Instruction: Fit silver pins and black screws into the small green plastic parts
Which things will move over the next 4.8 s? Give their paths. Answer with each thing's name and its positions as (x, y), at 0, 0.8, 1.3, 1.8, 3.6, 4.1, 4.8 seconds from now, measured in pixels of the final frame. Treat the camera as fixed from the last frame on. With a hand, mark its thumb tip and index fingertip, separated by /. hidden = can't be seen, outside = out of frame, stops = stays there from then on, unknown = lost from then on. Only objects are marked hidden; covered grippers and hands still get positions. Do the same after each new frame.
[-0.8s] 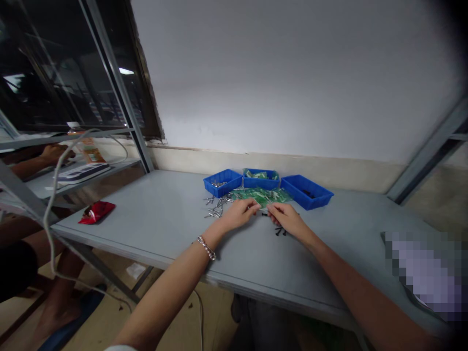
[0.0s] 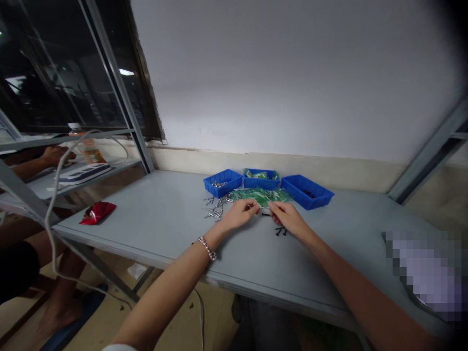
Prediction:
silver pin: (261, 208) (261, 208) (263, 215) (221, 183) hidden hidden hidden
left hand: (260, 208)/(259, 215) (261, 209)/(259, 215) (263, 214)/(258, 220) (219, 176)/(219, 178) unknown
right hand: (268, 202)/(272, 215) (265, 206)/(273, 217) (266, 206)/(274, 217) (267, 208)/(269, 214) (268, 212)/(268, 217) (271, 202)/(270, 214) (271, 201)/(276, 212)

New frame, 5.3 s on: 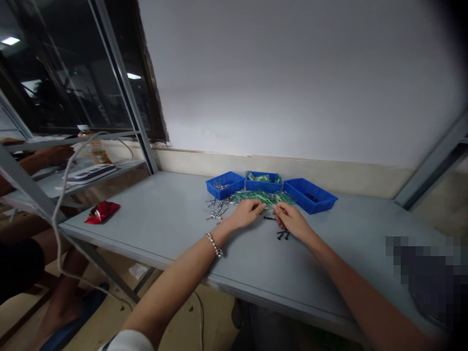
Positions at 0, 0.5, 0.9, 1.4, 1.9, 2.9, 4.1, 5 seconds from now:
silver pin: (266, 207) (264, 204) (266, 208) (240, 187) (220, 186) hidden hidden hidden
left hand: (266, 205)/(260, 216) (265, 205)/(261, 210) (266, 209)/(264, 213) (239, 185)/(237, 189) (217, 181)/(215, 182) (244, 199)/(245, 200) (267, 208)/(267, 208) (267, 206)/(264, 218)
right hand: (273, 206)/(277, 215) (270, 209)/(276, 218) (272, 208)/(278, 217) (360, 210)/(382, 214) unknown

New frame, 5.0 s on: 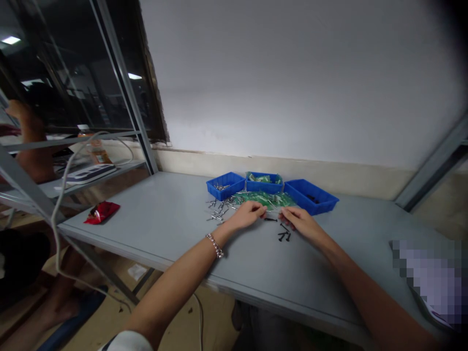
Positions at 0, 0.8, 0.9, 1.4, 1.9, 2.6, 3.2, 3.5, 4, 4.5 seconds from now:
silver pin: (269, 211) (270, 210) (271, 210) (269, 211) (269, 215) (240, 187) (221, 187) stops
left hand: (268, 207)/(265, 219) (268, 206)/(266, 221) (269, 207)/(265, 221) (269, 209)/(264, 220) (270, 213)/(265, 221) (240, 185)/(239, 189) (218, 185)/(217, 186) stops

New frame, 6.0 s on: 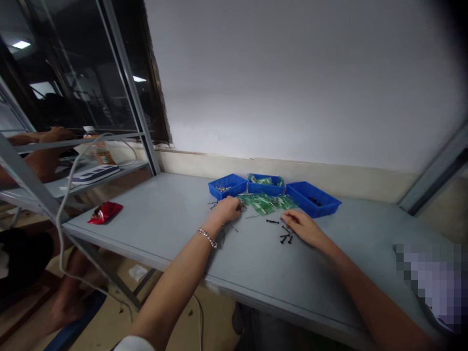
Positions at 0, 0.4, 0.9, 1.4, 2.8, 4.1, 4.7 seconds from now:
silver pin: (241, 207) (252, 206) (275, 219) (271, 212) (272, 212) (273, 213) (220, 186)
left hand: (236, 212)/(240, 211) (248, 210)/(252, 209) (272, 221)/(276, 220) (269, 207)/(268, 219) (272, 210)/(269, 218) (271, 214)/(268, 220) (217, 180)/(218, 179)

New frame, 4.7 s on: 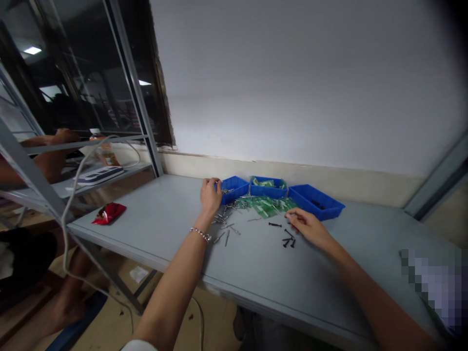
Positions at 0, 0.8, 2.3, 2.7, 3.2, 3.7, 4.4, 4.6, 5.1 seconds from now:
silver pin: hidden hidden (258, 217) (281, 225) (269, 210) (272, 215) (274, 217) (274, 216) (277, 218)
left hand: (219, 182)/(220, 181) (223, 188)/(225, 186) (258, 219)/(258, 219) (280, 227)/(278, 224) (268, 206)/(269, 219) (271, 210)/(272, 226) (273, 213)/(271, 225) (273, 214)/(270, 224) (276, 219)/(272, 228)
right hand: (285, 215)/(286, 218) (286, 217)/(284, 217) (285, 218)/(284, 221) (281, 221)/(285, 231) (285, 215)/(291, 226) (285, 215)/(290, 226) (283, 218)/(287, 224) (283, 219)/(287, 225) (284, 214)/(287, 220)

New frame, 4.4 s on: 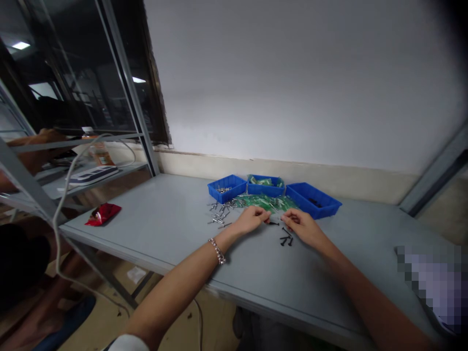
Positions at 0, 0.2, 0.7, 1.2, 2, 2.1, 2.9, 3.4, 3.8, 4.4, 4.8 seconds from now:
silver pin: (271, 215) (272, 215) (275, 217) (272, 211) (271, 213) (279, 216) (271, 213) (272, 214) (276, 217) (280, 219) (232, 184)
left hand: (271, 212)/(268, 224) (271, 213)/(267, 223) (274, 217)/(270, 227) (272, 212)/(269, 219) (271, 214)/(271, 218) (273, 219)/(273, 221) (269, 213)/(269, 217) (270, 215)/(270, 219) (273, 223)/(272, 225) (282, 225)/(280, 224) (235, 185)/(236, 183)
right hand: (281, 216)/(285, 223) (280, 217)/(285, 223) (282, 213)/(285, 218) (281, 212)/(283, 218) (281, 214)/(283, 219) (282, 212)/(284, 217) (279, 219)/(281, 223) (280, 216)/(283, 222) (281, 214)/(285, 221) (279, 216)/(280, 220) (289, 206)/(289, 209)

